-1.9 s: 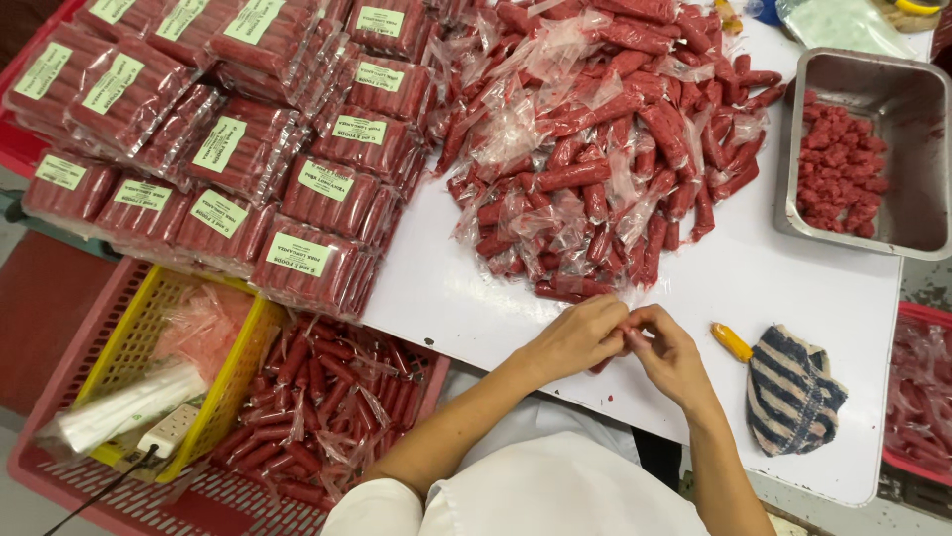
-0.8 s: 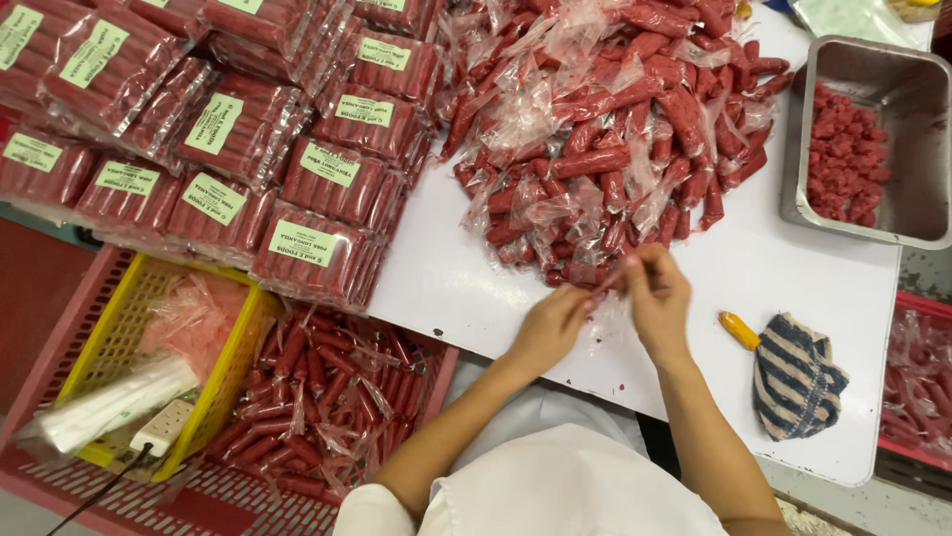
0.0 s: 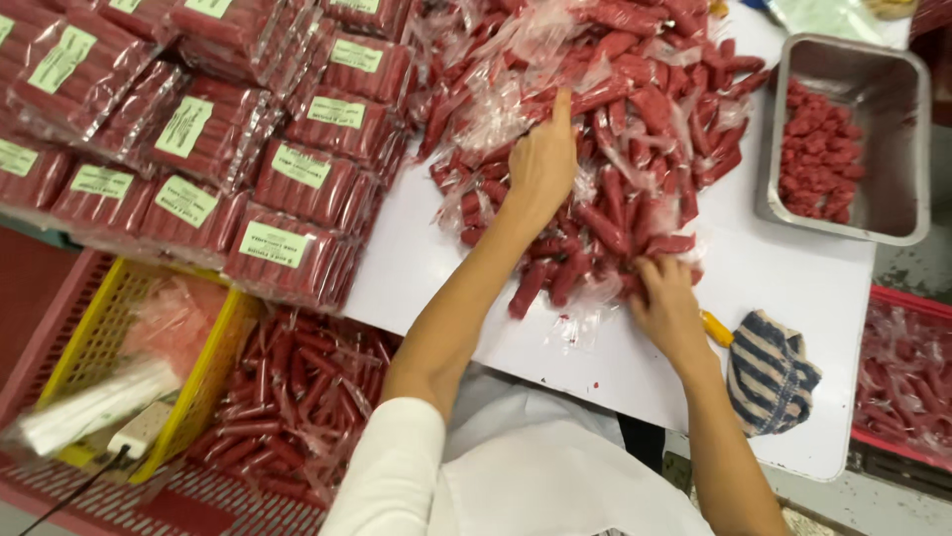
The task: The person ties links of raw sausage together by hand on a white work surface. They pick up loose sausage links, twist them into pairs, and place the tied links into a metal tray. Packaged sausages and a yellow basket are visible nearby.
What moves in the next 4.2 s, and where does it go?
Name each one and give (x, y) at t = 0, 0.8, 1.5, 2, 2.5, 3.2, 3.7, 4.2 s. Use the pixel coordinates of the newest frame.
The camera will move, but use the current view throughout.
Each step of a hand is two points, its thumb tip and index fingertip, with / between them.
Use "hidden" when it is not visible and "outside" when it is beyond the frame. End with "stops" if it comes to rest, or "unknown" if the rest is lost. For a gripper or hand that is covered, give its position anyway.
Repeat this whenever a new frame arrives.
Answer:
red sausage link in clear casing: hidden hidden (588, 282) (624, 307) (634, 313) (629, 299) (604, 309) (590, 354)
left hand: (572, 131)/(560, 88) (579, 146)/(556, 136) (595, 296)/(593, 316) (621, 278)/(621, 283) (672, 282)/(661, 287) (630, 280)/(629, 271) (600, 328)/(602, 312) (603, 333)/(599, 330)
right hand: (634, 296)/(635, 259) (579, 253)/(559, 232) (619, 254)/(601, 245) (632, 279)/(642, 268) (697, 268)/(700, 261) (646, 293)/(643, 231) (609, 337)/(612, 338) (610, 339)/(614, 318)

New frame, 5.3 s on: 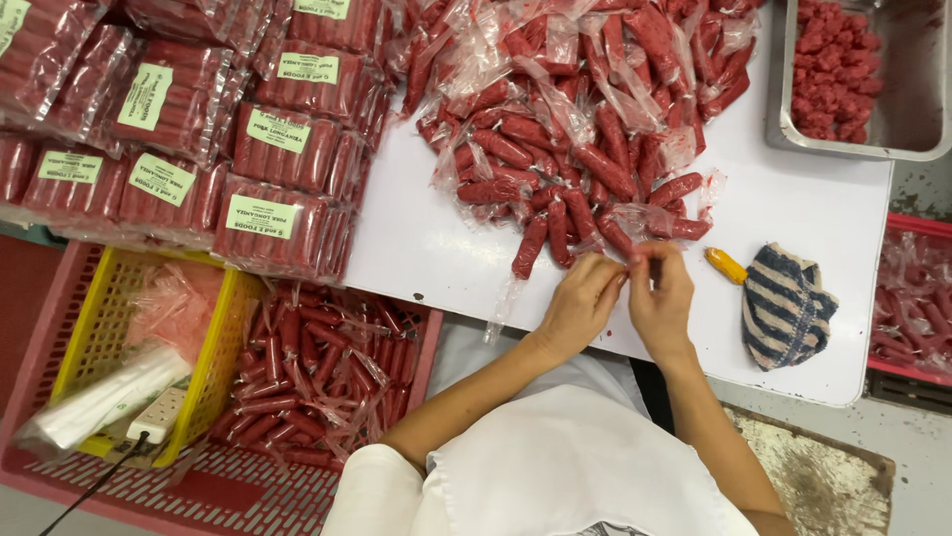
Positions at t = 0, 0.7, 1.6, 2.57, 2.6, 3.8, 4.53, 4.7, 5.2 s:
red sausage link in clear casing: (616, 237) (623, 264) (576, 243) (612, 268) (614, 267) (686, 218) (588, 297) (615, 221) (638, 265)
left hand: (618, 275)/(624, 271) (636, 268)/(641, 241) (582, 220)/(593, 227) (650, 219)/(652, 237) (653, 219)/(654, 238) (683, 166)/(700, 175) (585, 307)/(588, 298) (583, 256)/(584, 243) (642, 272)/(638, 267)
right hand: (644, 253)/(641, 251) (644, 269)/(657, 266) (597, 230)/(577, 197) (656, 219)/(667, 208) (661, 214)/(670, 204) (739, 269)/(741, 240) (614, 283)/(598, 276) (589, 268)/(594, 266) (657, 266)/(644, 281)

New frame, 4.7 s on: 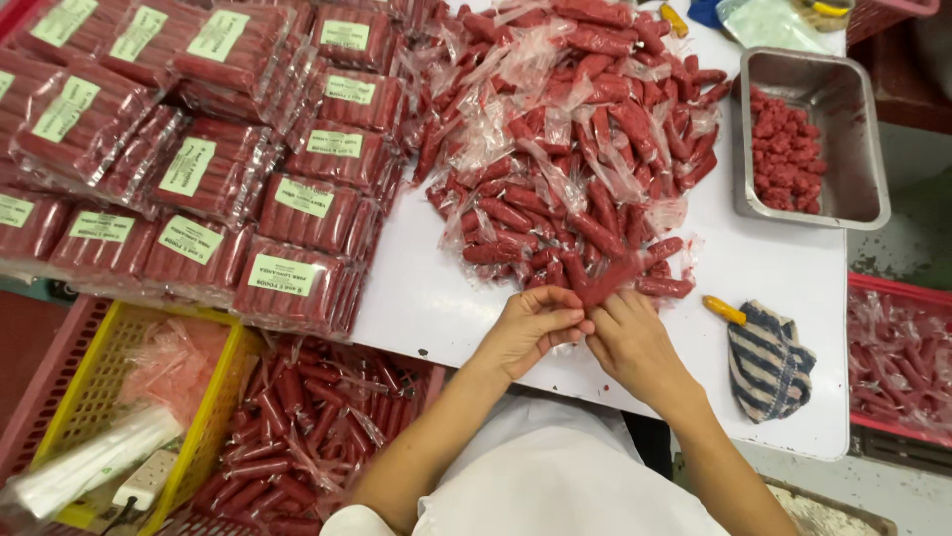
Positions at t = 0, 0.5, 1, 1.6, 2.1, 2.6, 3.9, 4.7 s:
red sausage link in clear casing: (607, 283) (629, 324) (589, 328) (629, 332) (582, 321) (574, 325) hidden hidden
red sausage link in clear casing: hidden hidden hidden hidden hidden hidden (650, 395) (630, 317)
left hand: (580, 315)/(580, 303) (635, 330)/(631, 325) (583, 314)/(585, 317) (648, 326)/(642, 328) (586, 331)/(592, 328) (535, 325)/(536, 318) (634, 376)/(643, 367) (634, 320)/(636, 317)
right hand: (586, 326)/(591, 325) (648, 324)/(637, 338) (597, 317)/(591, 306) (659, 311)/(647, 316) (652, 285)/(650, 282) (560, 406)/(543, 403) (654, 327)/(653, 335) (641, 318)/(631, 320)

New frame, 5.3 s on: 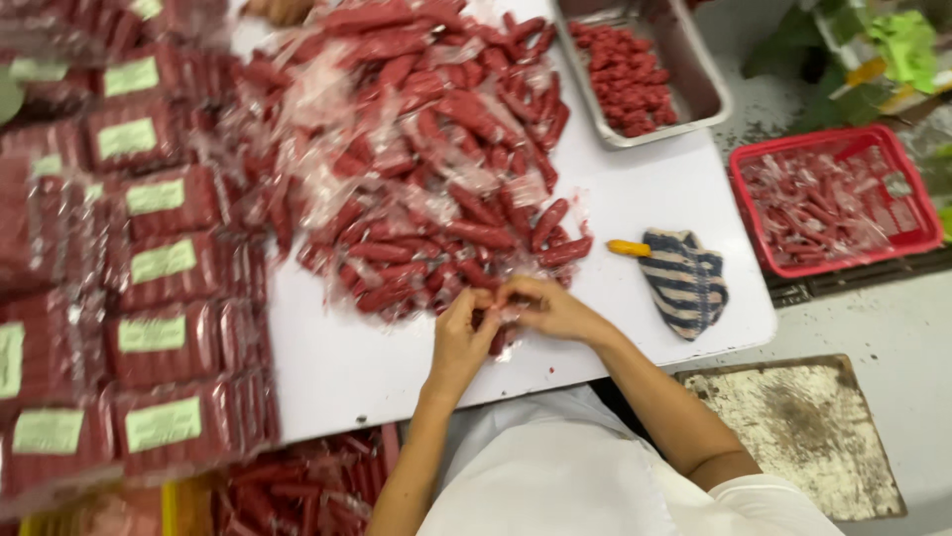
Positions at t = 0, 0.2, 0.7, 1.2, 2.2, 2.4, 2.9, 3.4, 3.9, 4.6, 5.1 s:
red sausage link in clear casing: (498, 333) (509, 310) (547, 307) (470, 301) hidden hidden hidden hidden hidden hidden hidden
red sausage link in clear casing: hidden hidden hidden (475, 235) (490, 342) (459, 333) (557, 286) (509, 310) (517, 296) (517, 329) (538, 327)
left hand: (494, 307)/(490, 309) (499, 293)/(500, 295) (542, 296)/(536, 297) (420, 368)/(432, 363) (494, 301)/(518, 306) (469, 288)/(485, 278) (579, 242)/(573, 258) (521, 265)/(519, 287) (493, 285)/(500, 274) (510, 315)/(509, 306) (532, 302)/(530, 301)
right hand: (504, 313)/(497, 302) (511, 292)/(502, 284) (545, 275)/(546, 282) (498, 237)/(481, 222) (516, 239)/(501, 228) (487, 290)/(437, 271) (577, 253)/(599, 250) (633, 108)/(649, 110) (537, 284)/(528, 272) (527, 307)/(516, 309) (544, 298)/(536, 294)

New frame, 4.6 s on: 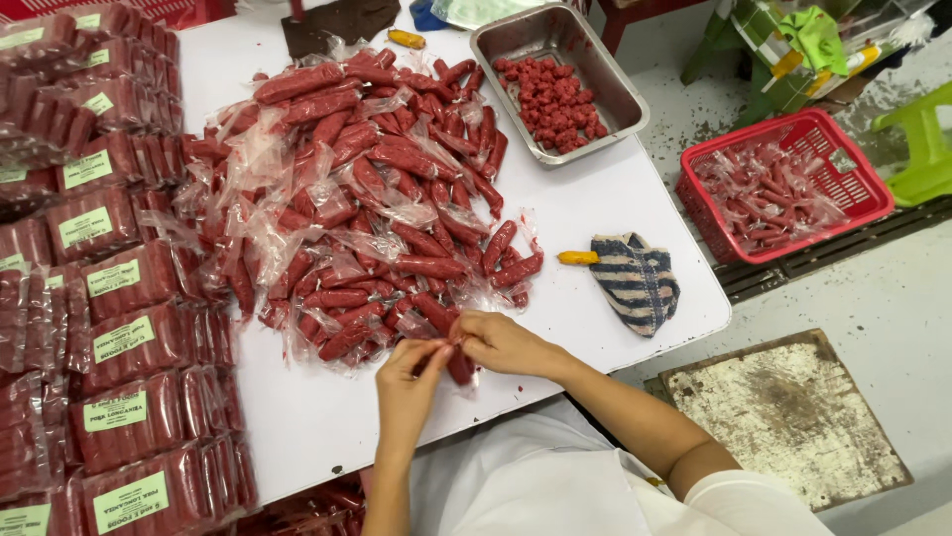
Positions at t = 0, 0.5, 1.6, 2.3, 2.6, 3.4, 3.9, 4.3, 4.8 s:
red sausage link in clear casing: (458, 365) (477, 358) (459, 343) hidden hidden hidden hidden hidden hidden
red sausage link in clear casing: hidden hidden hidden (464, 332) (503, 382) (411, 360) (456, 406) (398, 378) (431, 329)
left hand: (448, 352)/(447, 343) (466, 335)/(464, 335) (482, 366)/(486, 363) (476, 331)/(481, 327) (509, 331)/(524, 351) (405, 365)/(416, 360) (469, 366)/(462, 385) (363, 345)/(375, 352) (463, 385)/(465, 382)
right hand: (463, 341)/(455, 345) (479, 329)/(470, 327) (501, 296)/(500, 297) (488, 323)/(471, 309) (508, 275)/(519, 284) (411, 363)/(416, 353) (491, 329)/(491, 304) (549, 145)/(526, 125) (493, 351)/(475, 351)

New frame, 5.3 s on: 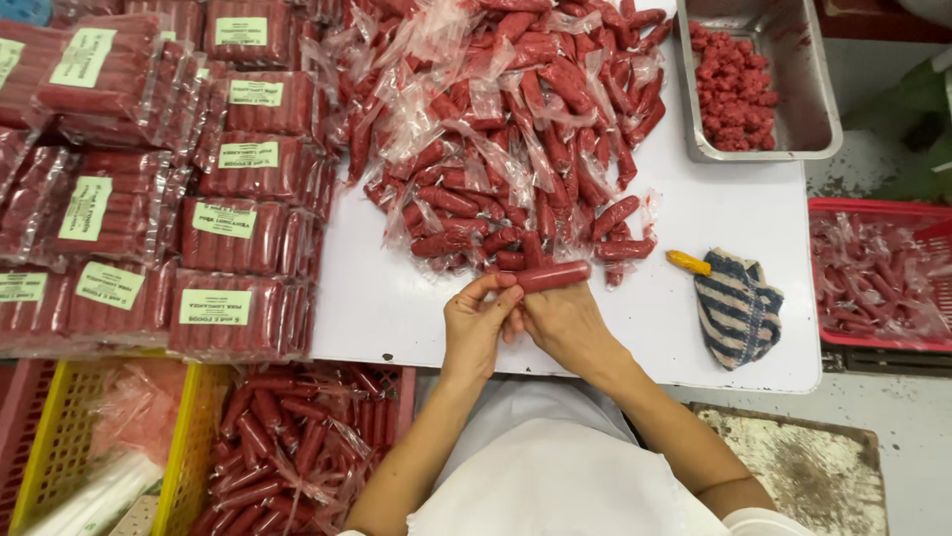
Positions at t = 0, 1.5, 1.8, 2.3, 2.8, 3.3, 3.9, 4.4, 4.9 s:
red sausage link in clear casing: (552, 275) (552, 298) (552, 308) (527, 313) hidden hidden hidden hidden hidden
red sausage link in clear casing: hidden hidden hidden hidden (515, 308) (563, 323) (586, 252) (628, 274) (541, 289)
left hand: (519, 289)/(514, 281) (544, 290)/(549, 296) (564, 306)/(558, 308) (523, 337)/(532, 328) (514, 309)/(498, 266) (565, 285)/(590, 294) (597, 251)/(591, 270) (649, 233)/(645, 248) (517, 273)/(532, 265)
right hand: (518, 310)/(523, 308) (558, 290)/(550, 285) (568, 279)/(561, 284) (613, 250)/(597, 262) (539, 279)/(537, 273) (659, 245)/(666, 221) (596, 257)/(611, 256) (766, 104)/(771, 112) (573, 275)/(561, 271)

